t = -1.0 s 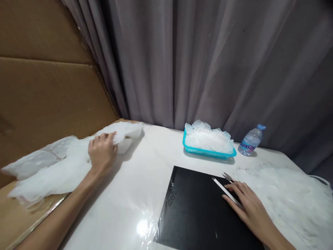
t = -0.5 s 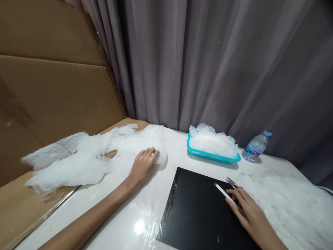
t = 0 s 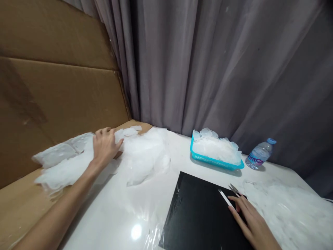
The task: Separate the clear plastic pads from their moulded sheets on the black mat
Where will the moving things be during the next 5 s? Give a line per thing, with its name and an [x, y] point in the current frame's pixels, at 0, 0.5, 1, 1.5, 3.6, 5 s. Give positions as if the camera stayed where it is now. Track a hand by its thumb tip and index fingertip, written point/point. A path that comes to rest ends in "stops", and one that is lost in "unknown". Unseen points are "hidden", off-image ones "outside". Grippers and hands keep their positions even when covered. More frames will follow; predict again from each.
bunch of translucent moulded sheets: [75, 160] [79, 161] [116, 161] [112, 157] [96, 130] [165, 173]
left hand: [126, 135]/[121, 133] [118, 133]/[120, 134] [154, 148]/[156, 145] [146, 137]/[140, 139] [96, 110]/[84, 109] [194, 136]/[188, 140]
right hand: [233, 208]/[228, 197] [233, 209]/[228, 198] [233, 209]/[228, 198] [233, 208]/[228, 197] [233, 208]/[228, 198] [200, 163]/[202, 152]

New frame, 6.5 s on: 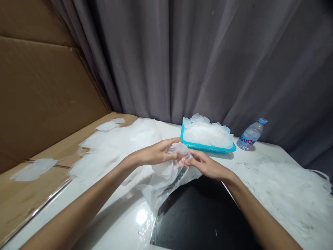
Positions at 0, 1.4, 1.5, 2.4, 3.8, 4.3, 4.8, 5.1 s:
clear moulded sheet of pads: [174, 177] [179, 191] [181, 195] [191, 190] [200, 190] [205, 189] [201, 192] [195, 192]
bunch of translucent moulded sheets: [153, 177] [158, 178] [161, 179] hidden [139, 155] [125, 159] [111, 139] [106, 132]
left hand: [183, 156]/[187, 152] [188, 164]/[186, 163] [189, 162]/[183, 165] unknown
right hand: [182, 159]/[177, 161] [187, 161]/[186, 166] [187, 163]/[188, 168] [209, 185]/[205, 183] [168, 169]/[166, 176] [171, 170]/[169, 179] [156, 198]/[150, 199] [149, 210]/[145, 207]

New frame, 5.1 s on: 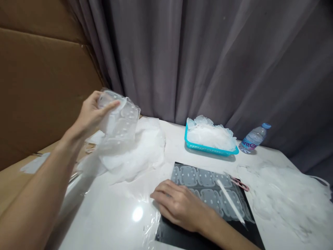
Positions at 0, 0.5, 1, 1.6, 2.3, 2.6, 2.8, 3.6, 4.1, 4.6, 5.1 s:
white craft knife: [231, 203] [231, 203] [231, 203] [231, 203] [231, 203] [231, 203] [231, 203] [231, 203] [231, 203] [235, 201] [244, 176]
pink thread snips: [237, 182] [237, 182] [237, 182] [238, 176] [239, 171] [245, 171] stops
clear moulded sheet of pads: [204, 191] [204, 191] [204, 191] [202, 193] [194, 200] [193, 196] [193, 195] [192, 203] [190, 206] [196, 217] [187, 194]
bunch of translucent moulded sheets: [114, 128] [144, 147] [133, 139] [120, 146] stops
clear plastic pad: hidden [221, 177] [221, 177] [220, 178] [211, 179] [213, 182] [212, 182] hidden hidden hidden [216, 183]
clear plastic pad: hidden [205, 175] [205, 175] [205, 176] [195, 179] [195, 179] [195, 181] hidden hidden hidden [197, 176]
clear plastic pad: hidden [188, 173] [188, 173] [189, 173] hidden hidden hidden hidden hidden hidden [179, 177]
left hand: [120, 105]/[111, 102] [169, 146]/[163, 131] [157, 131]/[157, 125] [202, 185]/[190, 166] [190, 195]/[190, 176] [195, 190]/[183, 177] [194, 184]/[195, 181] [183, 185]/[205, 187] [199, 203]/[194, 194] [203, 221]/[195, 200] [213, 206]/[217, 194]
right hand: [156, 205]/[151, 203] [230, 173]/[227, 166] [235, 176]/[229, 171] [234, 182]/[235, 181] [237, 185]/[235, 181] [225, 197]/[223, 184] [223, 194]/[221, 190] [221, 197]/[215, 200] [214, 209]/[214, 204] [223, 198]/[225, 203] [236, 173]/[233, 172]

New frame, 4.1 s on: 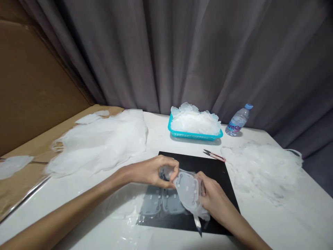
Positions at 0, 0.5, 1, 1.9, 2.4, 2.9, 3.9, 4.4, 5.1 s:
white craft knife: [197, 219] [200, 183] [219, 158] [235, 171] [227, 185] [223, 185] [225, 201] [241, 150] [209, 185]
clear moulded sheet of pads: [168, 194] [169, 204] [168, 183] stops
clear plastic pad: hidden hidden [197, 169] [198, 168] [198, 168] [198, 168] [198, 167] [225, 138] [203, 155]
left hand: [175, 190]/[170, 183] [176, 207]/[169, 188] [192, 191]/[197, 179] [195, 200]/[202, 182] [196, 200]/[202, 181] [196, 200]/[204, 181] [196, 200]/[203, 181] [195, 200]/[201, 182] [176, 202]/[183, 186]
right hand: [195, 193]/[194, 189] [203, 182]/[206, 187] [218, 157]/[216, 156] [229, 162]/[213, 175] [207, 180]/[205, 182] [204, 180]/[202, 183] [206, 179]/[196, 173] [230, 137]/[225, 136] [191, 179]/[191, 179]

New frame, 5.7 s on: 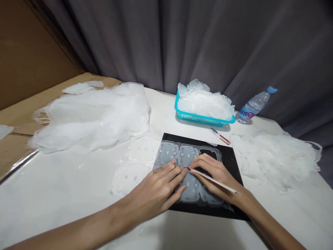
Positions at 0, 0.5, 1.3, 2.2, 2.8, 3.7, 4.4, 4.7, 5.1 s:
white craft knife: [215, 181] [216, 186] [280, 129] [202, 179] [201, 190] [262, 136] [232, 143] [195, 163] [200, 164]
clear moulded sheet of pads: [173, 167] [173, 167] [178, 172] [174, 180] [172, 177] [183, 180] [183, 185] [181, 182] [181, 181]
clear plastic pad: [188, 156] [188, 156] [268, 104] [216, 129] stops
clear plastic pad: [168, 153] [168, 153] [170, 152] [176, 157] [177, 158] [222, 121] [176, 139] [173, 140] [171, 140]
left hand: [184, 187]/[190, 171] [185, 188]/[190, 170] [183, 186]/[186, 171] [179, 177]/[178, 158] [178, 181]/[176, 155] [173, 180]/[170, 174] [181, 144]/[182, 152] [176, 139]/[181, 143] [176, 140]/[179, 145]
right hand: [194, 172]/[191, 173] [195, 173]/[190, 172] [260, 111]/[253, 110] [182, 172]/[181, 172] [182, 174]/[181, 179] [237, 119]/[233, 120] [203, 135]/[195, 133] [179, 147]/[180, 145] [178, 148]/[177, 152]

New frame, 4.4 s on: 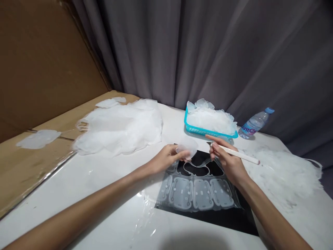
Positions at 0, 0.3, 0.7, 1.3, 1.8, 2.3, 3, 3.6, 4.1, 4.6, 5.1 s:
white craft knife: [235, 153] [203, 170] [208, 171] [207, 166] [220, 174] [228, 167] [214, 176] [206, 177] [203, 179] [206, 182] [204, 183]
clear moulded sheet of pads: [194, 187] [191, 185] [191, 184] [193, 180] [195, 181] [199, 181] [199, 184] stops
clear plastic pad: [187, 148] [184, 148] [183, 148] [174, 140] [183, 151] [213, 135] hidden hidden hidden hidden hidden
left hand: [192, 151]/[192, 159] [188, 147]/[191, 152] [188, 148]/[190, 153] [180, 145]/[178, 150] [187, 158]/[183, 166] [186, 177]/[187, 164] [184, 178]/[187, 172] [182, 181]/[185, 178] [181, 182]/[182, 183] [180, 184]/[182, 182] [178, 185]/[182, 180]
right hand: [211, 145]/[203, 143] [190, 154]/[190, 153] [189, 155]/[188, 159] [200, 152]/[199, 150] [195, 154]/[194, 158] [217, 145]/[215, 145] [193, 165]/[187, 158] [188, 173]/[187, 174] [185, 172]/[185, 175] [188, 174]/[189, 177] [187, 172]/[186, 172]

